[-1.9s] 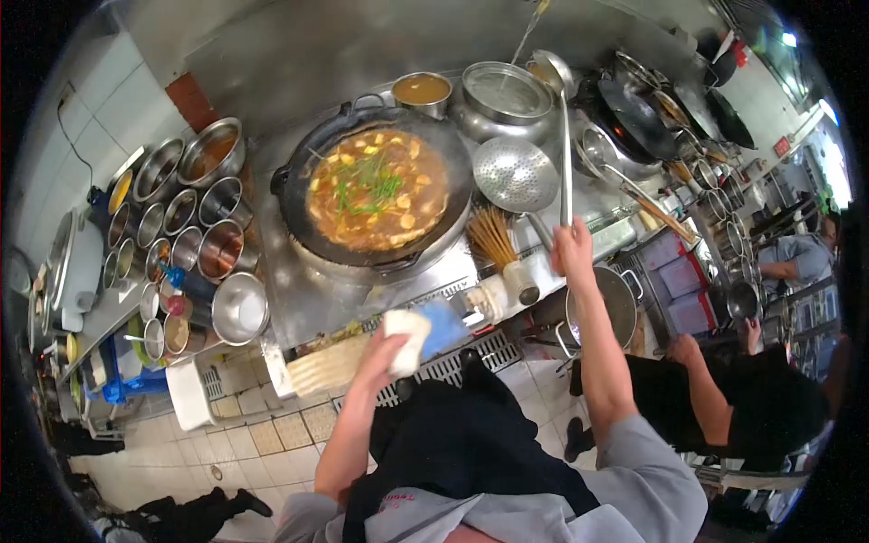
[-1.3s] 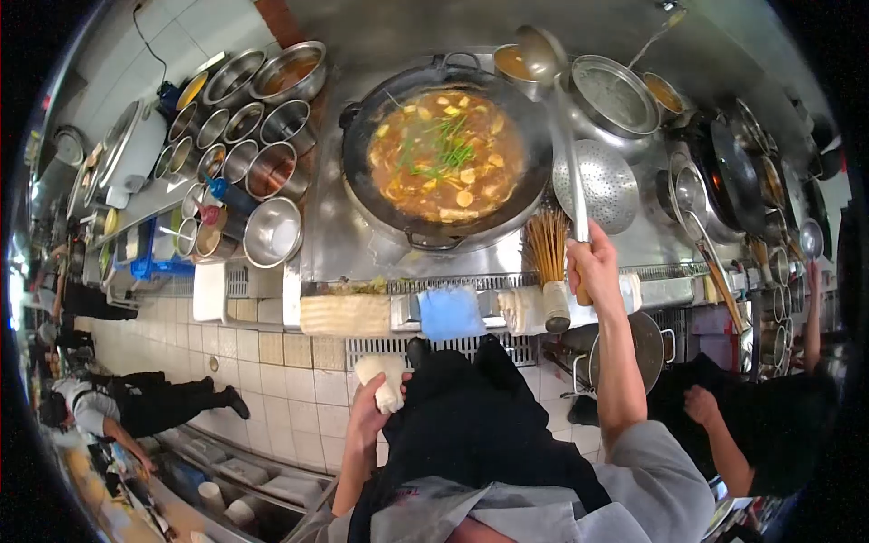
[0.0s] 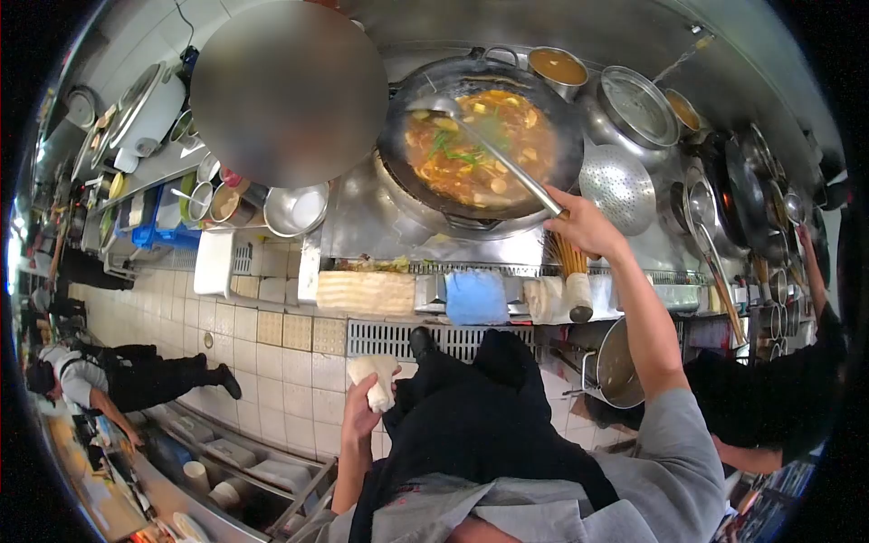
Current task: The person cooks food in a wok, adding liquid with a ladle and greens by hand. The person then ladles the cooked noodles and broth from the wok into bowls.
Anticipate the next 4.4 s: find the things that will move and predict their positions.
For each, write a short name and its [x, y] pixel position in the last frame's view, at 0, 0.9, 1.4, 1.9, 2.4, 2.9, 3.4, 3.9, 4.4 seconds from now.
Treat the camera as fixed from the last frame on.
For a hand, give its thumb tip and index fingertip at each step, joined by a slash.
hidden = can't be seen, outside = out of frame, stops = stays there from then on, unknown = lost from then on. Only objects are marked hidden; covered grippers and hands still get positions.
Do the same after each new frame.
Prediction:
long steel ladle with wooden handle: [500, 159] [545, 148] [509, 173] [555, 178] [536, 180] [561, 194] [508, 231] [556, 183] [517, 141]
folded white cloth: [373, 379] [374, 368] [375, 368] [373, 361] [376, 355] [377, 349] [386, 344] [408, 336] [405, 337]
left hand: [374, 375]/[385, 364] [368, 361]/[385, 352] [368, 360]/[386, 353] [368, 354]/[387, 348] [371, 346]/[389, 340] [373, 340]/[390, 334] [381, 336]/[402, 333] [404, 326]/[426, 324] [403, 328]/[418, 323]
right hand: [550, 220]/[546, 180] [566, 220]/[576, 192] [556, 282]/[559, 240] [561, 268]/[573, 236] [566, 303]/[572, 261] [559, 300]/[578, 267] [514, 352]/[530, 307] [559, 294]/[572, 258] [537, 207]/[544, 184]

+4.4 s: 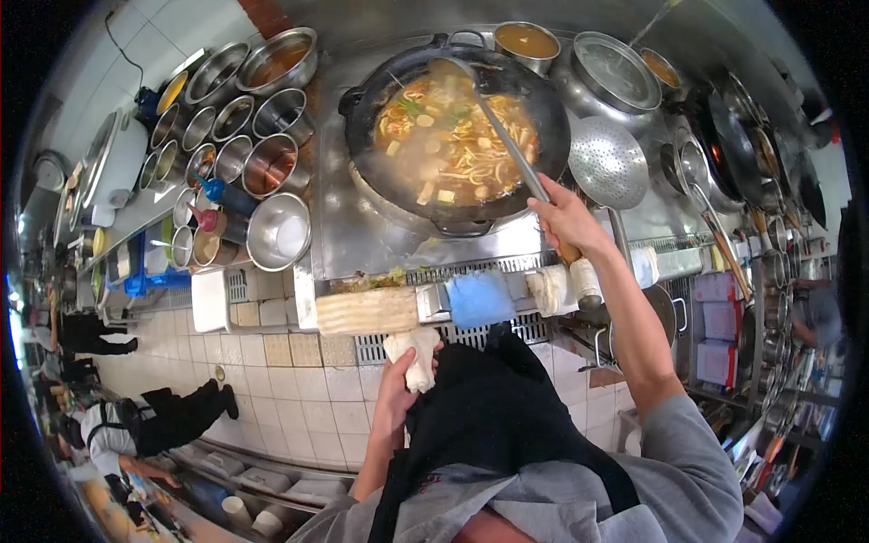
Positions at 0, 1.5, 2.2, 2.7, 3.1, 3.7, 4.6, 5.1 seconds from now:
long steel ladle with wooden handle: [500, 133] [494, 194] [516, 153] [497, 149] [511, 171] stops
folded white cloth: [415, 356] [408, 343] [437, 279] [432, 330] [415, 355] [406, 370] [426, 362] [435, 362]
large perforated steel skimmer: [607, 164] [607, 164] [607, 164] [607, 164] [607, 164] [607, 164] [665, 190] [654, 186]
left hand: [412, 348]/[426, 338] [405, 335]/[419, 323] [434, 261]/[448, 256] [435, 321]/[438, 309] [415, 345]/[416, 332] [392, 359]/[410, 347] [417, 351]/[430, 342] [424, 350]/[441, 343]
right hand: [532, 204]/[535, 176] [534, 279]/[529, 251] [550, 258]/[559, 217] [533, 229]/[533, 195] [594, 266]/[557, 292] [645, 280]/[655, 274] [662, 278]/[665, 268] [650, 255]/[650, 257]

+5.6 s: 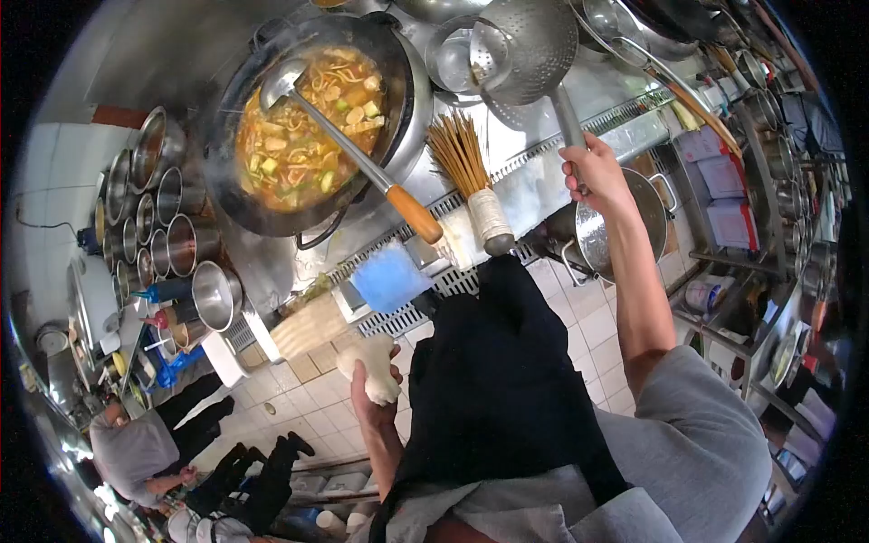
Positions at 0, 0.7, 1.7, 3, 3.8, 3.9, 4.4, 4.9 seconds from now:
folded white cloth: [371, 365] [384, 358] [430, 432] [443, 532] [404, 435] [392, 423] [337, 391] [347, 333]
large perforated steel skimmer: [524, 50] [519, 54] [575, 524] outside [615, 461] [628, 411] [535, 71] [503, 96]
shallow round steel ring pan: [466, 57] [504, 40] [586, 518] outside stops
left hand: [353, 359]/[377, 342] [367, 349]/[386, 334] [441, 440]/[447, 419] [452, 541]/[451, 523] [408, 436]/[421, 426] [393, 424]/[413, 411] [333, 388]/[351, 372] [329, 324]/[357, 307]
right hand: [562, 150]/[562, 145] [566, 157]/[568, 151] outside/[489, 536] outside [493, 528]/[509, 510] [509, 502]/[525, 479] [557, 249]/[569, 216] [558, 194]/[566, 159]

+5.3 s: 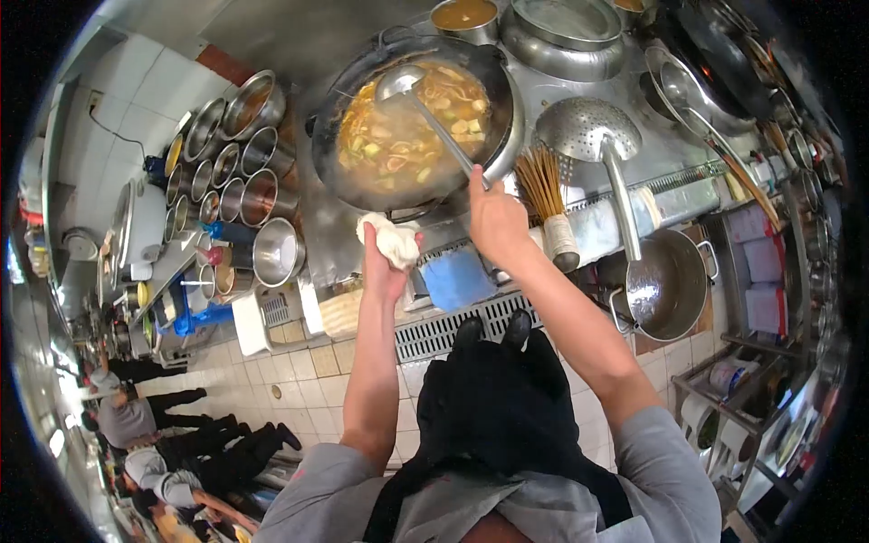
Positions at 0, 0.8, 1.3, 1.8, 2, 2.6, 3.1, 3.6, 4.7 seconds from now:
long steel ladle with wooden handle: [441, 136] [521, 164] [440, 66] [414, 113] [454, 164] outside hidden hidden outside
folded white cloth: [390, 240] [398, 221] [377, 252] [338, 297] [325, 321] [300, 413] outside outside outside
black two-handled wok: [411, 126] [408, 123] [392, 140] [371, 192] [377, 216] [428, 492] outside outside outside
left hand: [365, 224]/[395, 219] [394, 203]/[402, 203] [380, 243]/[383, 238] [340, 290]/[345, 282] [331, 315]/[335, 307] [308, 419]/[321, 420] outside outside outside
right hand: [480, 212]/[486, 176] [556, 293]/[556, 256] [456, 121]/[469, 109] [413, 214]/[424, 191] [439, 347]/[465, 292] outside unknown

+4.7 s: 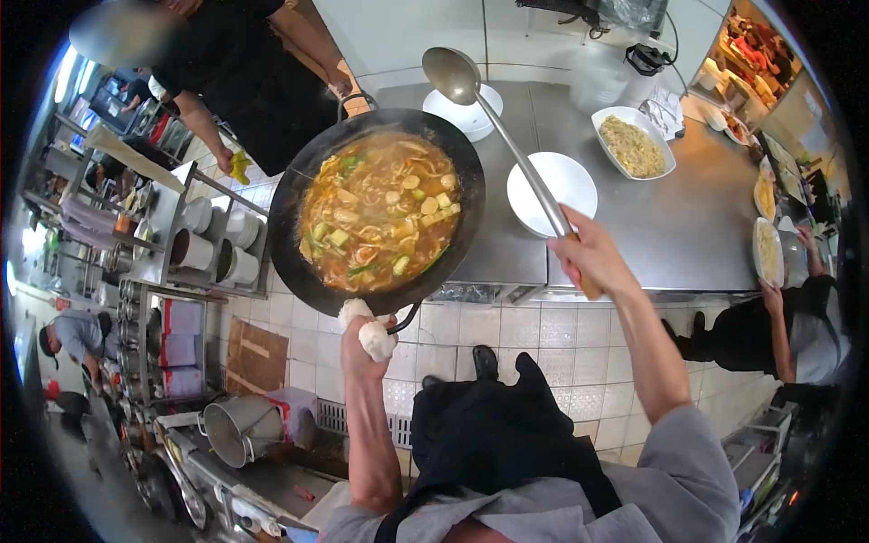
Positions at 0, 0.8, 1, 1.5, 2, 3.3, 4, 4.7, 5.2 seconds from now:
long steel ladle with wooden handle: [516, 156] [431, 243] [431, 243] [431, 243] [431, 243] [428, 217] [470, 206] [495, 229] [525, 206]
folded white cloth: [368, 329] [370, 327] [368, 329] [371, 330] [374, 327] [394, 321] [382, 323] [397, 327] [410, 331]
black two-handled wok: [376, 210] [381, 214] [385, 208] [384, 201] [385, 198] [370, 205] [371, 212] [379, 218] [397, 213]
round white bowl: [551, 194] [553, 195] [551, 193] [536, 135] stops
left hand: [366, 317]/[370, 311] [368, 313]/[373, 306] [368, 316]/[370, 306] [371, 316]/[373, 311] [374, 311]/[373, 309] [396, 311]/[397, 304] [384, 312]/[387, 304] [401, 319]/[402, 303] [413, 317]/[411, 307]
right hand: [552, 245]/[546, 210] [557, 237]/[567, 210] [555, 195]/[561, 162] [550, 138]/[526, 111] [507, 125]/[493, 122] [502, 278]/[501, 249] [520, 311]/[519, 290] [539, 348]/[538, 314] [587, 299]/[575, 261]

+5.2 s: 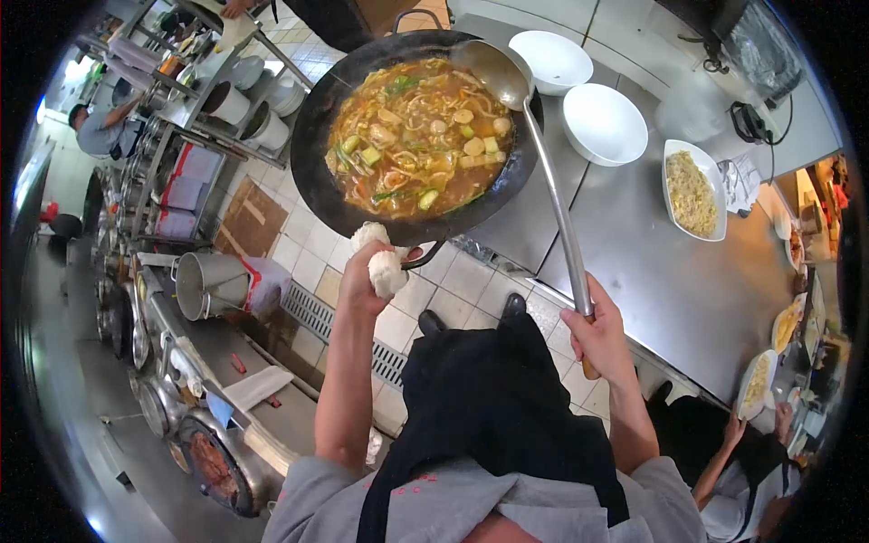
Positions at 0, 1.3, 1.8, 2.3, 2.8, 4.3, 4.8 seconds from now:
long steel ladle with wooden handle: [553, 190] [466, 242] [492, 214] [549, 129] [531, 192] [604, 114] [538, 121]
black two-handled wok: [418, 137] [391, 144] [405, 138] [406, 141] [411, 134] [418, 129] [403, 136]
right hand: [563, 316]/[573, 272] [507, 326]/[467, 312] [566, 317]/[507, 298] [674, 296]/[573, 246] [601, 280]/[551, 257] [614, 190]/[619, 160] [568, 223]/[577, 178]

